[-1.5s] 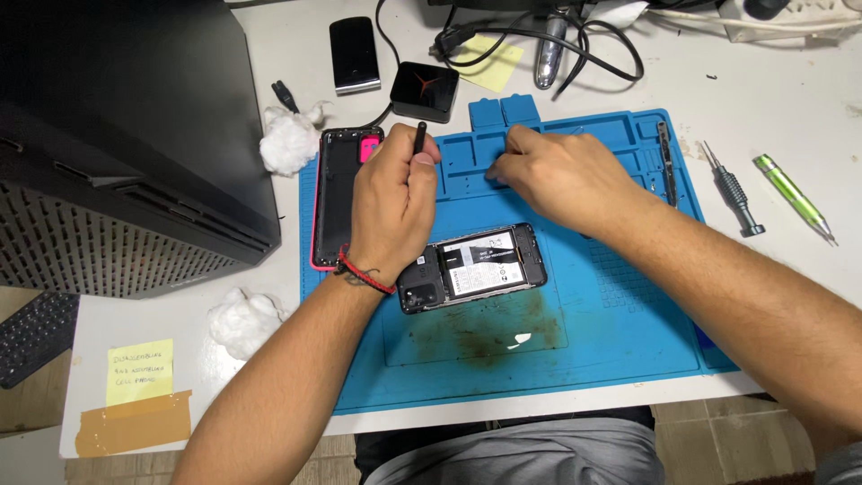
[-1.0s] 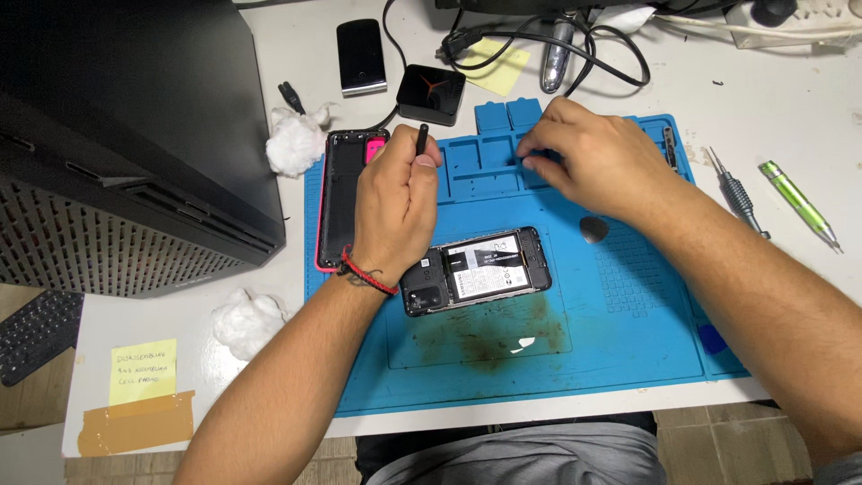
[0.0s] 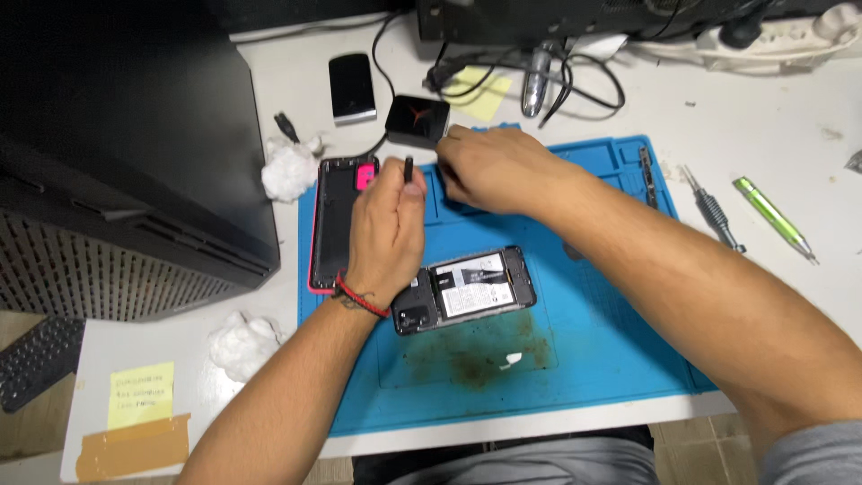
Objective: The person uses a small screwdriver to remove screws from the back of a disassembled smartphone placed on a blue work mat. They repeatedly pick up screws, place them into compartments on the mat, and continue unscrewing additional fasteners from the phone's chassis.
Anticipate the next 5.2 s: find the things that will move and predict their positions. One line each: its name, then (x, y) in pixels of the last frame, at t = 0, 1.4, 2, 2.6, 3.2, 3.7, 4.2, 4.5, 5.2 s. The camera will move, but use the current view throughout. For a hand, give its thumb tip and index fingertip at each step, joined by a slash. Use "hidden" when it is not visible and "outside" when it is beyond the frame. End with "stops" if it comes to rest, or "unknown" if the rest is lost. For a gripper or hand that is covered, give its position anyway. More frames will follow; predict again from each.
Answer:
small black screwdriver: (408, 175) (446, 198) (452, 210) (453, 208) (468, 213) (528, 250) (529, 255) stops
left hand: (408, 180)/(423, 189) (505, 227)/(464, 215) (478, 209)/(465, 225) (478, 213)/(466, 228) (471, 218)/(480, 238) (532, 266)/(530, 265) (535, 272)/(534, 272) stops
right hand: (449, 179)/(459, 169) (511, 227)/(516, 229) (530, 277)/(528, 283) (528, 285)/(528, 290) (539, 294)/(532, 291) (540, 247)/(536, 238) (540, 250)/(537, 246) (539, 250)/(536, 247) (531, 253)/(523, 248)

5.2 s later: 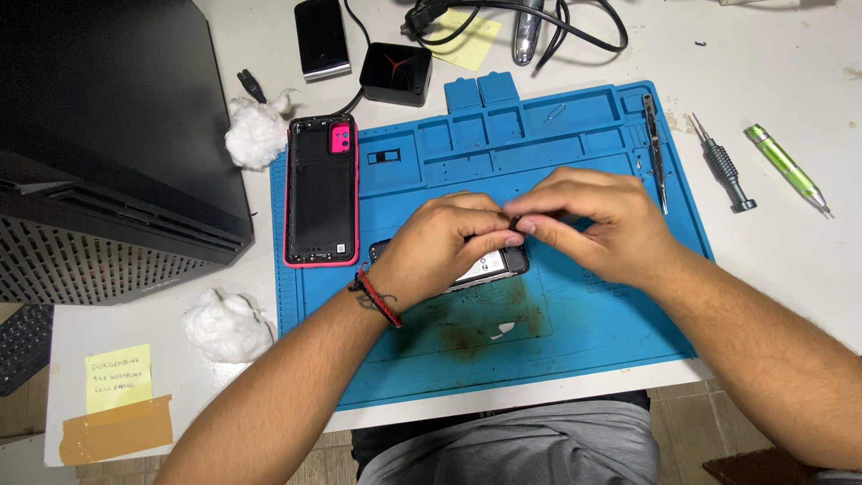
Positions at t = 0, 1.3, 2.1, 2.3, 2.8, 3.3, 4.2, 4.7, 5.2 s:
small black screwdriver: (512, 222) (504, 218) (500, 223) (499, 222) (503, 222) (508, 222) (494, 219) (482, 208) (509, 271)
left hand: (521, 240)/(516, 242) (509, 248)/(507, 237) (509, 243)/(504, 241) (500, 243)/(496, 246) (509, 249)/(503, 242) (511, 245)/(510, 246) (511, 251)/(517, 206) (496, 216)/(509, 200) (476, 247)/(474, 268)
right hand: (517, 216)/(507, 211) (505, 233)/(514, 229) (499, 229)/(514, 227) (501, 231)/(509, 228) (499, 233)/(514, 233) (501, 234)/(523, 230) (513, 231)/(500, 223) (581, 164)/(576, 137) (649, 161)/(666, 162)

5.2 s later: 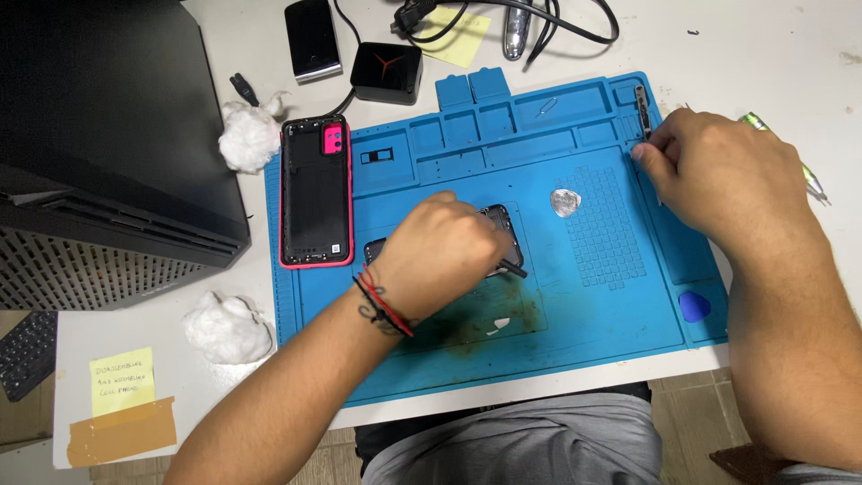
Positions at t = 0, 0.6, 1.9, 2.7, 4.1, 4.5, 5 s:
small black screwdriver: (506, 265) (522, 248) (443, 152) (462, 184) (453, 212) stops
left hand: (473, 243)/(471, 264) (483, 241)/(489, 243) (427, 164)/(427, 162) (415, 159)/(425, 173) (509, 224)/(509, 214) (505, 225)/(506, 218) (502, 230)/(504, 222)
right hand: (644, 151)/(663, 152) (667, 129)/(681, 125) (618, 162)/(613, 146) (604, 175)/(595, 158) (524, 216)/(523, 217) (522, 209)/(521, 217) (515, 217)/(516, 222)

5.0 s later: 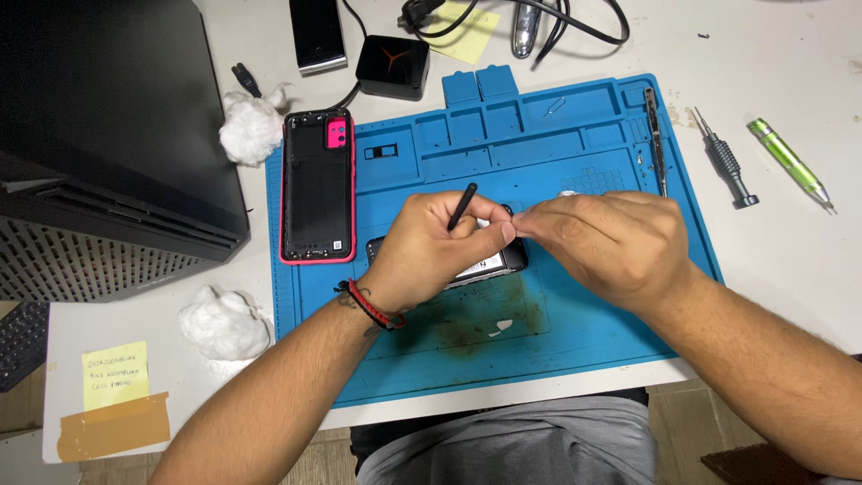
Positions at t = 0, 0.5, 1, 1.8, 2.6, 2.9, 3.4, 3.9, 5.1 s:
small black screwdriver: (458, 213) (456, 213) (405, 159) (413, 175) (438, 178) (523, 216) (514, 219) (513, 219) (499, 218)
left hand: (508, 230)/(509, 222) (508, 228)/(510, 222) (438, 169)/(439, 162) (420, 174)/(431, 165) (434, 187)/(445, 185) (512, 228)/(519, 226) (506, 231)/(515, 227) (507, 229)/(516, 227) (498, 237)/(506, 230)
right hand: (522, 217)/(523, 223) (526, 217)/(524, 220) (534, 223)/(548, 230) (515, 249)/(518, 250) (525, 240)/(519, 244) (522, 217)/(512, 205) (518, 212)/(512, 210) (518, 211)/(512, 209) (505, 225)/(513, 230)

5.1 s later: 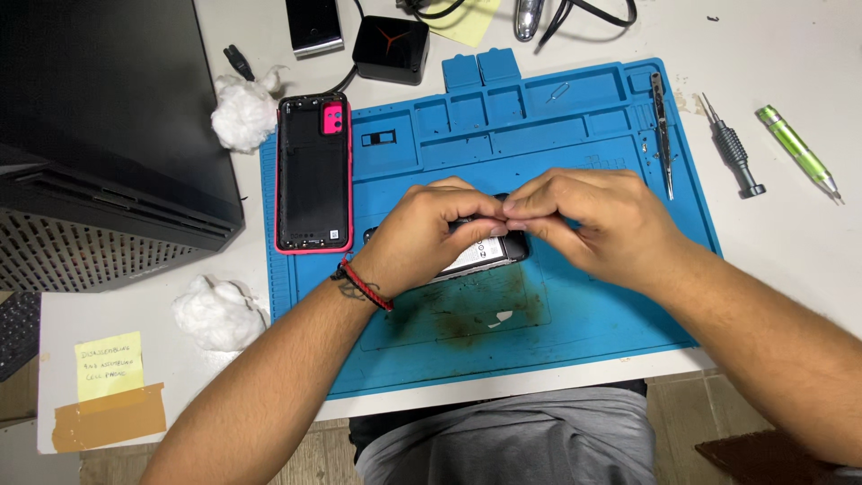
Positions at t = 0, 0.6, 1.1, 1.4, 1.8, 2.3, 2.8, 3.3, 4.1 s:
small black screwdriver: (504, 207) (497, 206) (504, 207) (505, 206) (510, 205) (577, 100) (556, 133) stops
left hand: (502, 227)/(510, 220) (505, 232)/(505, 232) (518, 238)/(504, 221) (509, 229)/(510, 231) (509, 240)/(513, 212) (493, 275)/(502, 242) (465, 284)/(477, 211) (472, 286)/(475, 211) (438, 250)/(434, 218)
right hand: (510, 215)/(518, 220) (503, 215)/(518, 218) (501, 219)/(525, 219) (500, 211)/(525, 215) (504, 221)/(523, 212) (592, 100)/(609, 93) (557, 156)/(564, 132) (522, 283)/(505, 203) (536, 220)/(520, 203)

